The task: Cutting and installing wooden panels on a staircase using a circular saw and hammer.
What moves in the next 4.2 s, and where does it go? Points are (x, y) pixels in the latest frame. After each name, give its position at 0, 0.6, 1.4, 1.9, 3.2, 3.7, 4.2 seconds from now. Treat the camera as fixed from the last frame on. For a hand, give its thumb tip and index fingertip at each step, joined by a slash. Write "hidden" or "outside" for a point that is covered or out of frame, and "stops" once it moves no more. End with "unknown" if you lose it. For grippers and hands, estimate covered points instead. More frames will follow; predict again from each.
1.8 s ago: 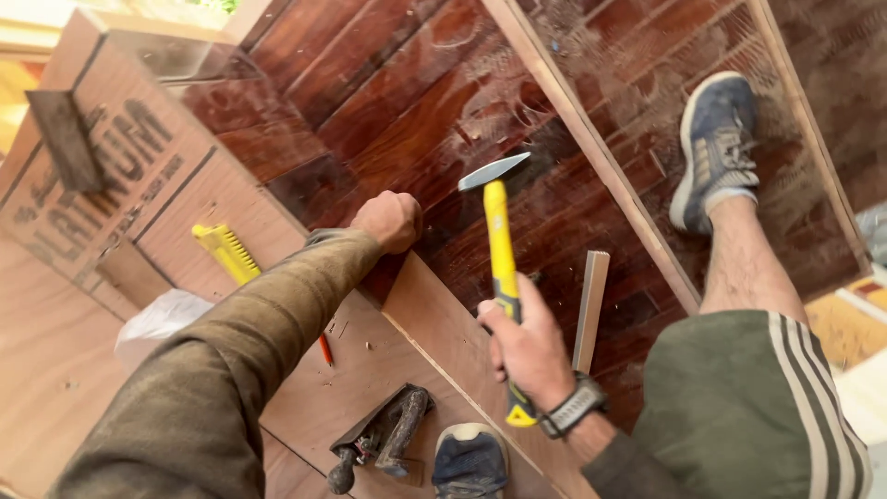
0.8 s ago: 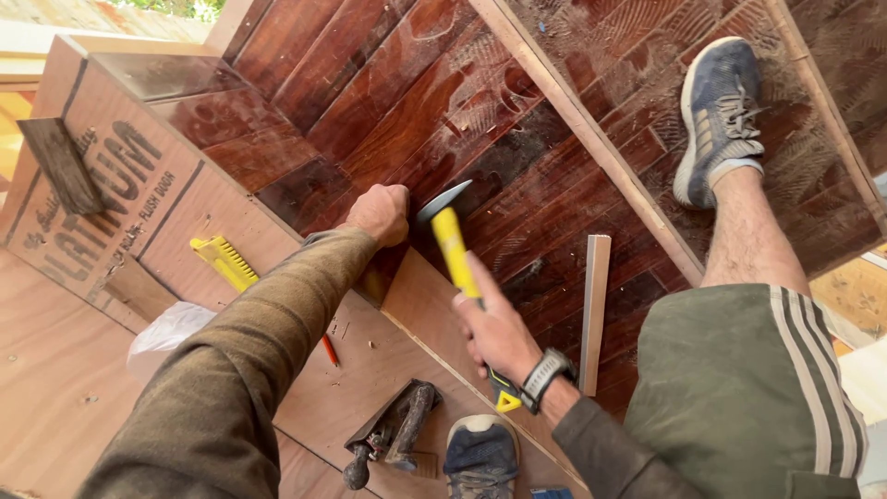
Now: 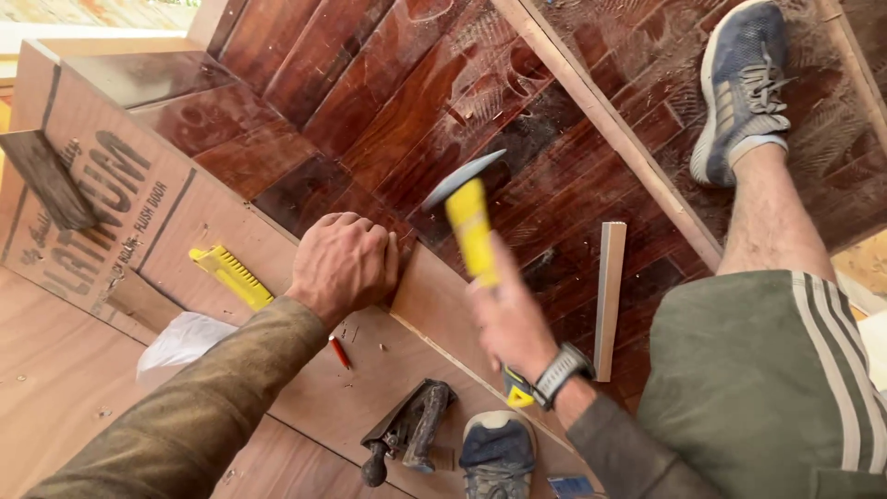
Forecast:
yellow-handled hammer: (481, 261) (465, 270) (490, 266) (474, 272) (506, 182) (507, 189) (506, 192)
left hand: (390, 246)/(376, 252) (390, 250)/(376, 253) (390, 257)/(380, 255) (391, 254)/(380, 256) (227, 349)/(229, 347) (236, 351)/(243, 348) (200, 360)/(198, 356)
right hand: (483, 282)/(493, 240) (474, 293)/(484, 251) (470, 297)/(482, 253) (460, 304)/(464, 261) (496, 196)/(460, 137) (497, 204)/(457, 146) (494, 210)/(456, 154)

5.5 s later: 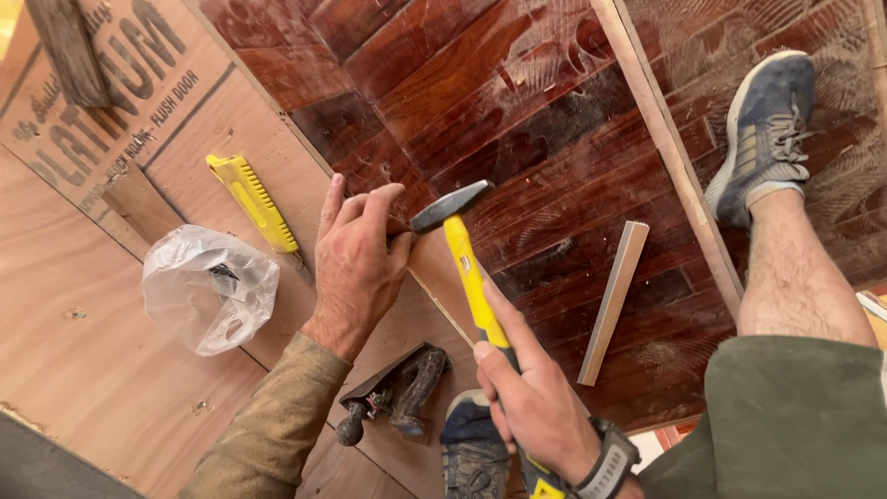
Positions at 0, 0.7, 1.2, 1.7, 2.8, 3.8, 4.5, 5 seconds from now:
yellow-handled hammer: (481, 308) (510, 305) (494, 309) (532, 302) (471, 313) (527, 299) (593, 231) (479, 323)
left hand: (399, 238)/(400, 189) (396, 218)/(384, 212) (373, 194)/(339, 245) (369, 192)/(330, 247) (367, 190)/(330, 245) (367, 195)/(347, 229) (431, 258)/(396, 249) (356, 212)/(367, 214)
right hand: (483, 346)/(486, 274) (504, 345)/(515, 278) (496, 349)/(525, 288) (506, 345)/(533, 282) (473, 356)/(478, 293) (523, 335)/(533, 262) (577, 259)/(589, 180) (483, 347)/(481, 282)

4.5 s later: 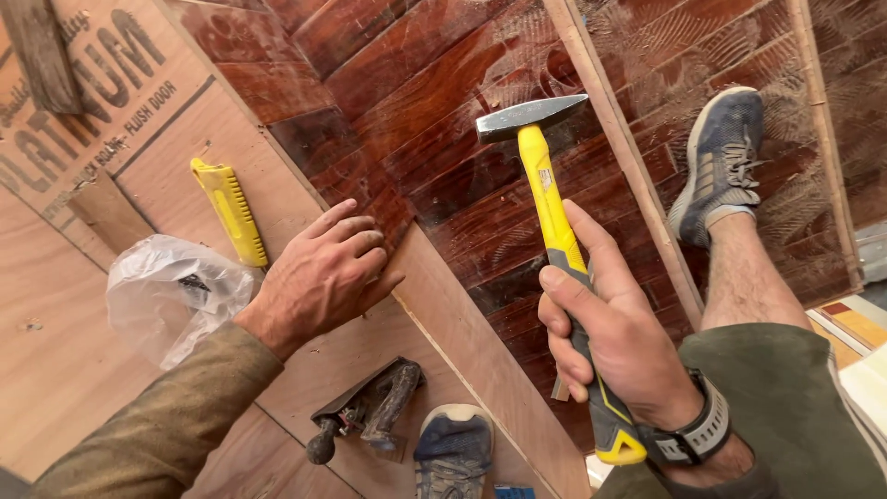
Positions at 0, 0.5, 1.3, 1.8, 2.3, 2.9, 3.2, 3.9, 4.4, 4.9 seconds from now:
yellow-handled hammer: (561, 249) (455, 337) (469, 334) (567, 260) (477, 323) (493, 330) (513, 302) (527, 289) (526, 282) (395, 340)
left hand: (408, 273)/(374, 264) (334, 227)/(346, 230) (321, 229)/(342, 235) (366, 257)/(377, 256) (335, 228)/(352, 241) (327, 233)/(344, 249) (363, 271)/(383, 267) (406, 224)/(384, 239) (414, 231)/(402, 219) (409, 272)/(419, 294)
right hand: (546, 276)/(558, 201) (458, 361)/(457, 298) (464, 363)/(471, 302) (556, 287)/(565, 219) (475, 352)/(479, 287) (486, 358)/(489, 297) (509, 329)/(512, 265) (519, 313)/(526, 249) (513, 308)/(527, 240) (416, 424)/(417, 324)

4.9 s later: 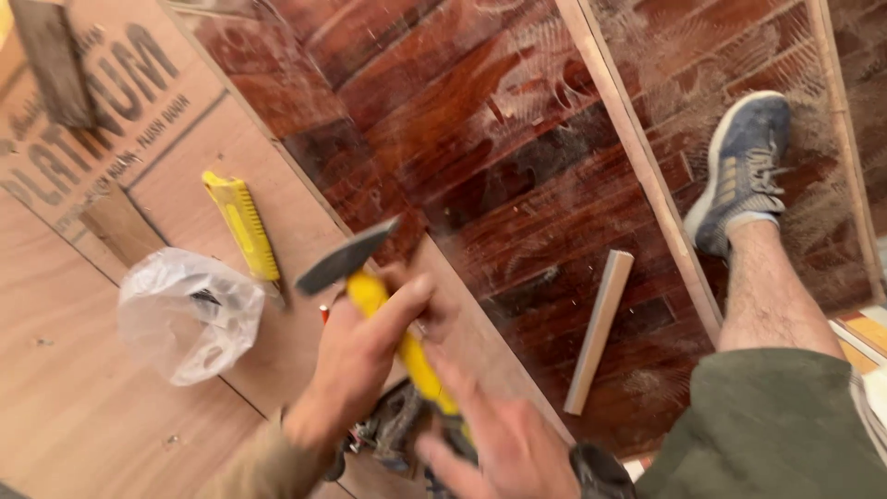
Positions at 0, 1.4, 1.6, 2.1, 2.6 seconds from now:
yellow-handled hammer: (409, 349) (298, 396) stops
left hand: (426, 280)/(435, 302) (327, 307)/(319, 306) (440, 259)/(339, 237) (535, 283)/(476, 239) outside
right hand: (431, 438)/(432, 333) (477, 462)/(496, 445) (505, 475)/(517, 430) (667, 317)/(655, 299) outside

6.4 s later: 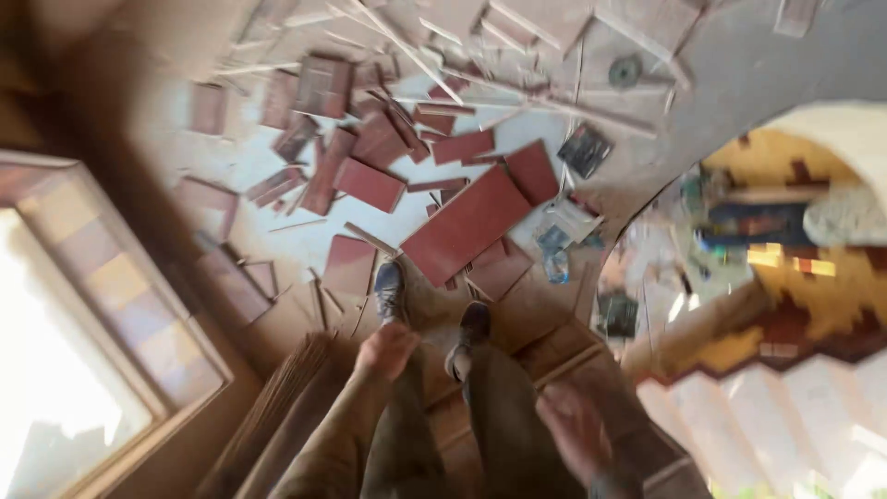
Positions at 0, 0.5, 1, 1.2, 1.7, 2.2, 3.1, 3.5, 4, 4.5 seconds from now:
large red-brown wooden panel: (466, 225) (474, 212) (471, 235) (471, 232) (458, 209) (424, 247) (415, 261) (411, 270) stops
circular saw with red blade: (565, 230) (565, 230) (565, 230) (565, 230) (565, 230) (565, 230) (550, 211) (524, 221) (501, 273) (490, 280)
left hand: (413, 327)/(404, 335) (441, 239)/(420, 226) (462, 281)/(456, 290) (456, 285)/(446, 282) (430, 271)/(433, 245) (406, 296)/(398, 277) (407, 309)/(397, 288) (408, 323)/(397, 294) stops

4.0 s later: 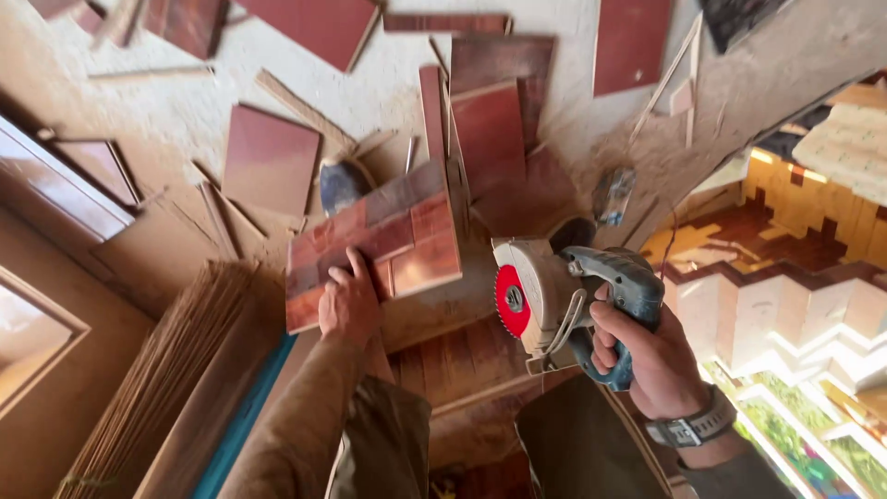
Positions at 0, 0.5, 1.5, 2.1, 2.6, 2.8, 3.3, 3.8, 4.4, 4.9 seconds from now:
circular saw with red blade: (568, 305) (547, 322) (537, 300) (535, 298) (533, 297) (532, 297) (529, 295) (524, 291) stops
right hand: (591, 306)/(594, 299) (566, 317)/(572, 312) (558, 288)/(566, 287) (554, 288)/(565, 287) (549, 288)/(562, 287) (549, 288)/(562, 288) (544, 286)/(559, 286) (539, 280)/(553, 279) stops

